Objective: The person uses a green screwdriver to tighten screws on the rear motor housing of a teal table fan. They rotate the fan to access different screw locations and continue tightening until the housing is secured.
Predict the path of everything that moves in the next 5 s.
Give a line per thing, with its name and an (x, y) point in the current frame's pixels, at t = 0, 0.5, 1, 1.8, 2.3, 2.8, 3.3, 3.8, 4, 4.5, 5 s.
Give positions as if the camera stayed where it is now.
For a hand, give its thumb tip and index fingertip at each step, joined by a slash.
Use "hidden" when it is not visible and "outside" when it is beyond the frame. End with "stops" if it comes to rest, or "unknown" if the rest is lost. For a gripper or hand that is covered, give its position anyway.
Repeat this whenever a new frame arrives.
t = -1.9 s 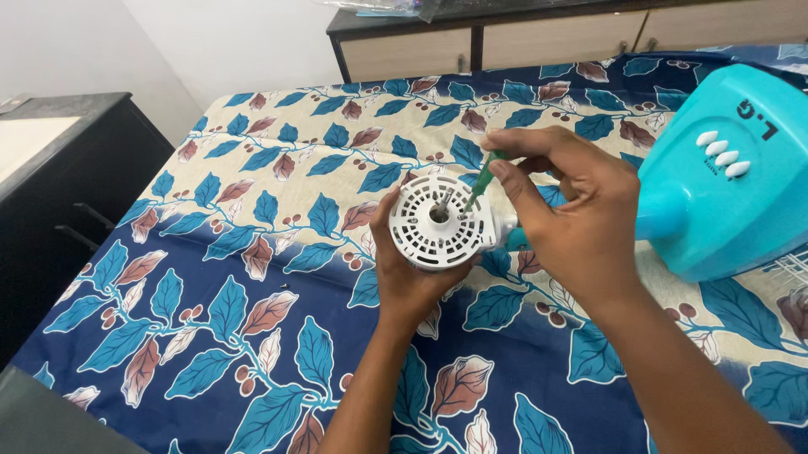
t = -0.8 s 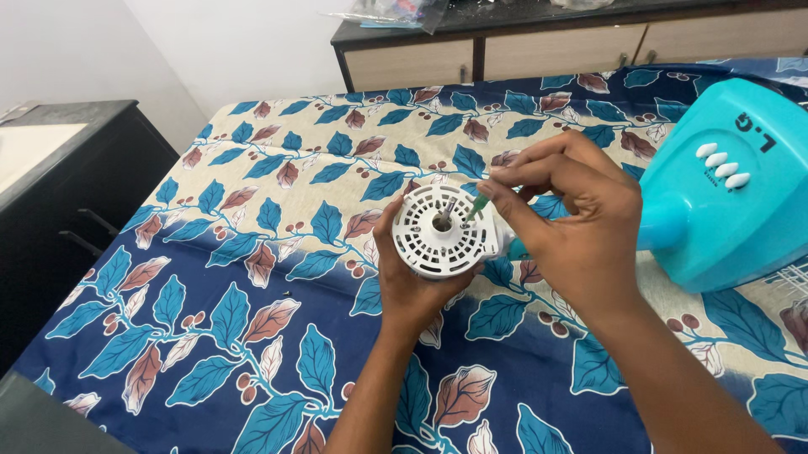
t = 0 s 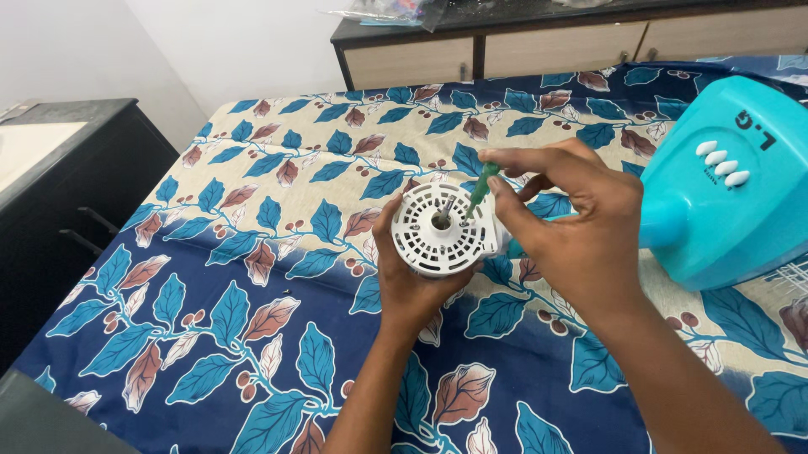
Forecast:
right hand: (493, 187)/(490, 154) (491, 184)/(500, 174) (490, 181)/(503, 167) (500, 178)/(499, 160) (490, 179)/(500, 169) (490, 185)/(491, 164) (494, 187)/(487, 161) (503, 191)/(500, 167) (484, 189)/(491, 172) (485, 191)/(484, 167) (497, 190)/(493, 164)

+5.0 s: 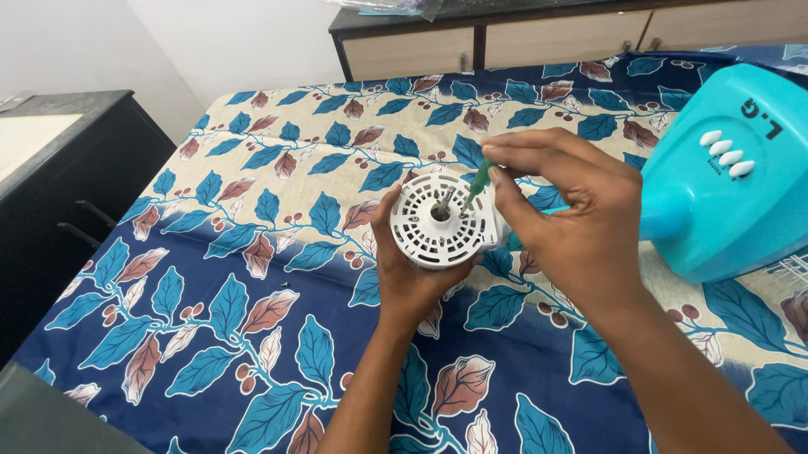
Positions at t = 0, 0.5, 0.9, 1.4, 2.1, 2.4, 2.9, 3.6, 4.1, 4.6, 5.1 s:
green screwdriver: (480, 183) (475, 192) (474, 190) (472, 203) (478, 191) stops
right hand: (495, 178)/(491, 152) (485, 181)/(483, 165) (478, 186)/(482, 162) (477, 195)/(481, 177) (486, 180)/(488, 158) (489, 179)/(491, 150) (489, 181)/(488, 156) (482, 173)/(489, 156) (483, 180)/(488, 153) (482, 184)/(489, 157) (489, 183)/(494, 158)

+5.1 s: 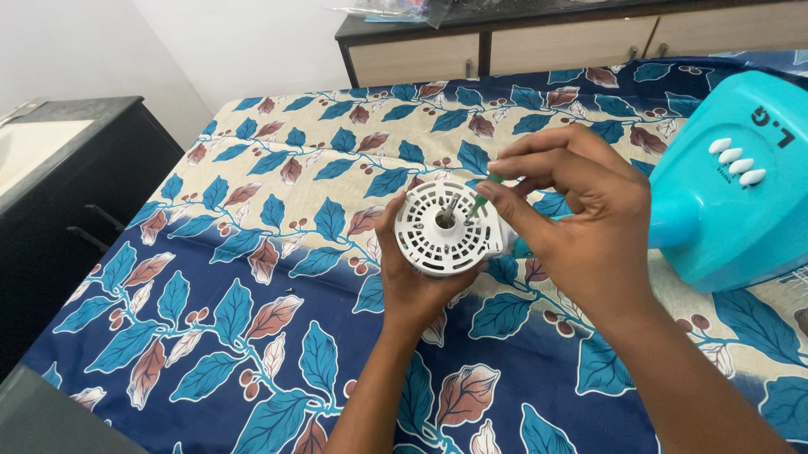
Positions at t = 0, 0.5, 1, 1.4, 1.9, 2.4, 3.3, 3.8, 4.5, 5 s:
right hand: (491, 192)/(496, 168) (482, 197)/(487, 168) (493, 198)/(495, 172) (498, 186)/(494, 161) (509, 193)/(497, 168) (506, 184)/(500, 156) (495, 186)/(492, 160) (493, 187)/(494, 165) (511, 198)/(497, 167) (502, 191)/(496, 156)

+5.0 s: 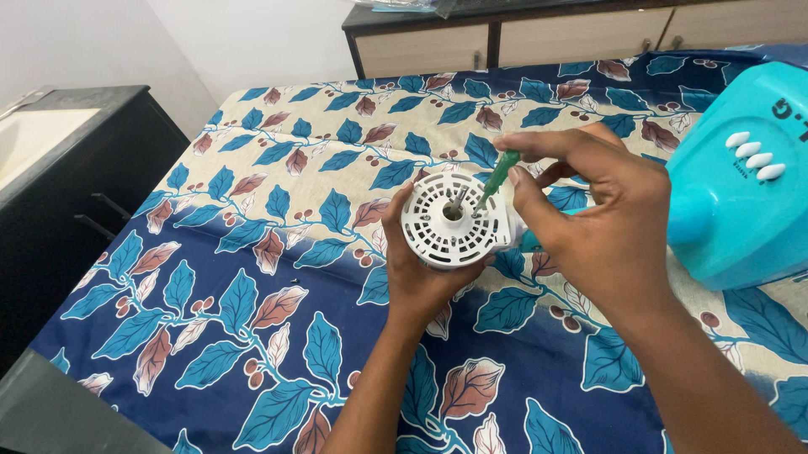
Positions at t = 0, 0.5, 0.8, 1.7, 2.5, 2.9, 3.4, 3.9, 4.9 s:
teal table fan with white motor housing: (683, 212) (682, 211) (683, 211) (682, 212) (690, 215) (688, 215) (687, 215) (688, 212) (716, 220)
green screwdriver: (496, 179) (495, 181) (495, 183) (493, 189) (500, 181) (500, 179) (499, 179) (499, 178) (529, 165)
right hand: (511, 178)/(507, 142) (515, 181)/(507, 153) (506, 176)/(505, 148) (499, 176)/(502, 150) (522, 173)/(517, 147) (526, 179)/(519, 146) (518, 177)/(510, 147) (521, 178)/(517, 142) (563, 136)/(562, 124)

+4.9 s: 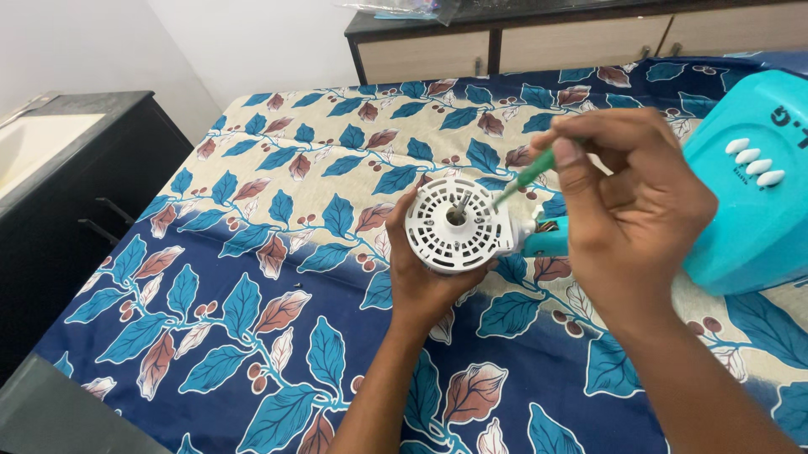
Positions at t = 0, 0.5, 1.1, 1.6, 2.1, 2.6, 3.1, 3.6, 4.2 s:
teal table fan with white motor housing: (713, 227) (674, 222) (671, 225) (672, 224) (673, 225) (663, 217) (667, 218) (662, 217) (666, 222)
green screwdriver: (530, 173) (523, 188) (502, 198) (538, 176) (515, 195) (522, 224) (536, 318) (533, 320) (532, 312)
left hand: (497, 266)/(416, 190) (497, 267)/(413, 193) (493, 267)/(416, 193) (497, 266)/(414, 193) (496, 268)/(414, 195) (484, 248)/(403, 187) (496, 260)/(486, 240) (492, 266)/(493, 251) (503, 272)/(505, 270)
right hand: (563, 145)/(562, 134) (480, 229)/(484, 210) (484, 231)/(494, 212) (493, 220)/(499, 202) (490, 235)/(483, 219) (478, 224)/(475, 216) (519, 266)/(509, 268) (522, 266)/(510, 273) (525, 268)/(513, 278)

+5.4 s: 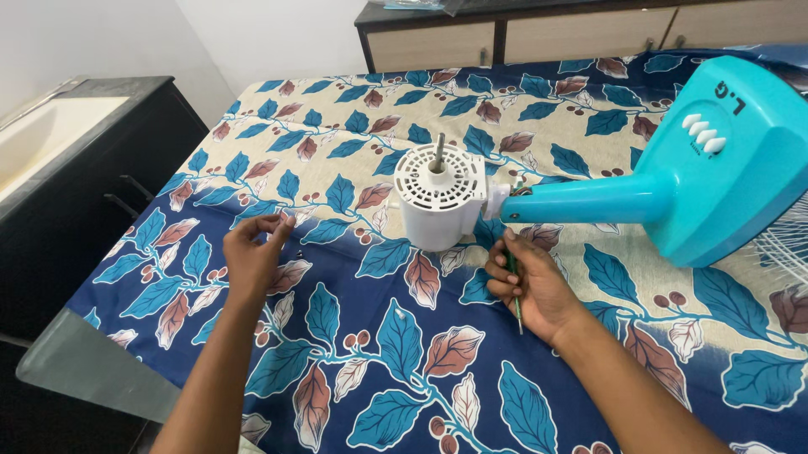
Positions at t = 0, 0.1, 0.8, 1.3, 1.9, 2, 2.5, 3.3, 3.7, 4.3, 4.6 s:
teal table fan with white motor housing: (639, 198) (639, 198) (637, 191) (653, 188) (655, 191) (655, 192) (646, 195) stops
green screwdriver: (514, 277) (514, 273) (519, 235) (486, 231) (489, 221) (483, 210) (458, 183) (449, 189) (444, 191) (458, 186) (458, 186)
left hand: (291, 221)/(285, 227) (316, 217)/(308, 210) (467, 235)/(396, 158) (480, 236)/(411, 164) stops
right hand: (512, 232)/(500, 249) (518, 224)/(505, 248) (527, 238)/(522, 218) (488, 247)/(499, 225) (478, 230)/(497, 211) (468, 221)/(484, 201) (460, 192)/(437, 166) (426, 206)/(405, 185) (441, 180)/(443, 165) (457, 169)/(468, 151) (457, 169)/(467, 152)

